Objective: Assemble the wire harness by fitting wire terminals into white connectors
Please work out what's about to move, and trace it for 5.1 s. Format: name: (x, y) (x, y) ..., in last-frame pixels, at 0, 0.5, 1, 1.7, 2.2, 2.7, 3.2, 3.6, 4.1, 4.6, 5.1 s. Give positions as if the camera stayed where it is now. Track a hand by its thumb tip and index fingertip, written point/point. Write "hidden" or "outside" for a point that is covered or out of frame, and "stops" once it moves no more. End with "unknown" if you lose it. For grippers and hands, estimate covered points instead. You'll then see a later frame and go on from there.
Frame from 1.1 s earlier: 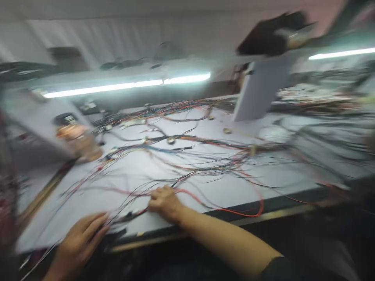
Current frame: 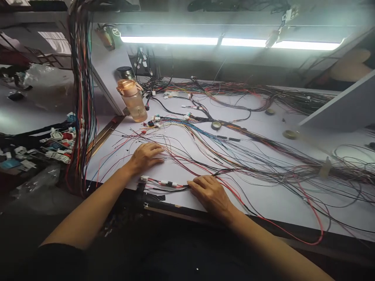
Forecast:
red and black wire bundle with loose terminals: (187, 170) (205, 170) (203, 162) (190, 168) (192, 167) (192, 162) (189, 161) (196, 165) (203, 165) (192, 165) (188, 166)
left hand: (164, 160)/(166, 151) (168, 161)/(172, 150) (164, 149)/(165, 136) (138, 158)/(136, 159) (146, 148)/(144, 139) (139, 124)/(139, 122) (135, 141)/(141, 128) (193, 168)/(199, 158) (199, 158)/(200, 153) (191, 189)/(196, 179) (187, 190)/(194, 185)
right hand: (192, 189)/(188, 183) (229, 189)/(230, 173) (229, 176)/(229, 162) (206, 177)/(200, 178) (205, 177)/(200, 178) (204, 177)/(200, 178) (203, 176)/(200, 178) (203, 176)/(200, 177) (209, 184)/(203, 178) (205, 172)/(201, 166) (189, 163)/(190, 163)

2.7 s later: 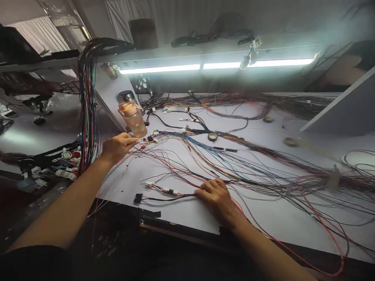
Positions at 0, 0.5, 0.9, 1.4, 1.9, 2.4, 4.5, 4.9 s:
red and black wire bundle with loose terminals: (187, 176) (186, 175) (192, 179) (199, 179) (187, 179) (184, 180) (182, 166) (181, 166)
left hand: (138, 141)/(138, 139) (135, 157)/(141, 144) (189, 182)/(195, 171) (195, 172)/(196, 167) (187, 205)/(191, 194) (182, 206)/(190, 201) (193, 168)/(196, 168) (192, 168)/(197, 167)
right hand: (200, 191)/(195, 192) (199, 191)/(196, 192) (198, 191)/(196, 191) (204, 200)/(198, 193) (200, 186)/(197, 180) (186, 176)/(187, 177) unknown

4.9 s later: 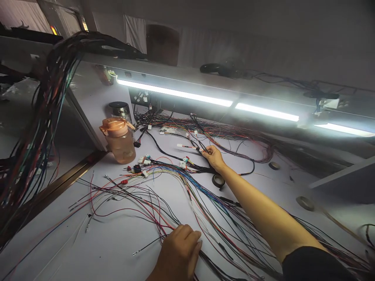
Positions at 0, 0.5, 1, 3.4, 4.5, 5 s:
red and black wire bundle with loose terminals: (179, 233) (177, 234) (179, 235) (206, 254) (187, 241) (189, 247)
left hand: (196, 241)/(203, 241) (197, 242)/(199, 248) (198, 241)/(204, 242) (201, 255)/(202, 245) (204, 279)/(199, 249) outside/(201, 250)
right hand: (201, 152)/(205, 151) (201, 153)/(206, 154) (202, 148)/(206, 154) outside/(227, 259) outside/(365, 120) outside/(371, 95)

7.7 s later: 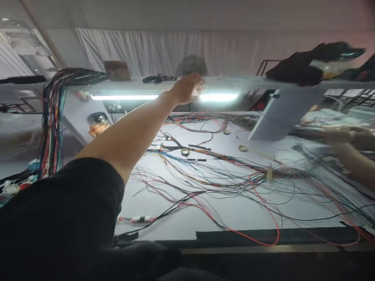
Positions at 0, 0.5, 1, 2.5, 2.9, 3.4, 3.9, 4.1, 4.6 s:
multicolored wire harness with white connectors: (161, 148) (161, 148) (161, 148) (161, 148) (161, 148) (164, 145) (167, 140) (166, 140) (166, 147)
small white connector: hidden hidden (186, 167) (135, 159) (142, 162) (144, 162) stops
small bunch of white plastic parts: (197, 91) (191, 94) (200, 92) stops
left hand: (200, 101)/(204, 87) (195, 105)/(205, 72) (169, 151)/(170, 142) (132, 157)/(135, 158) (140, 159)/(143, 161) (143, 160)/(146, 161) stops

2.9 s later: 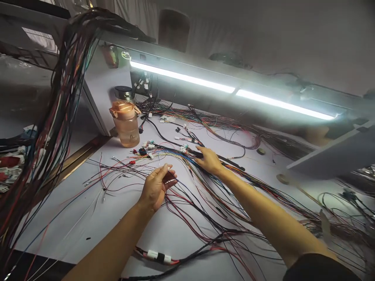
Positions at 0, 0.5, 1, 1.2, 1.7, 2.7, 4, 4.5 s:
multicolored wire harness with white connectors: (185, 149) (188, 147) (196, 142) (195, 142) (193, 150) (193, 154) (197, 148) (190, 151)
right hand: (196, 159)/(195, 148) (198, 149)/(196, 151) (204, 146)/(202, 148) (202, 148)/(201, 149) (200, 152)/(198, 151) (198, 155)/(197, 153) (200, 150)/(201, 148) (196, 152)/(195, 149)

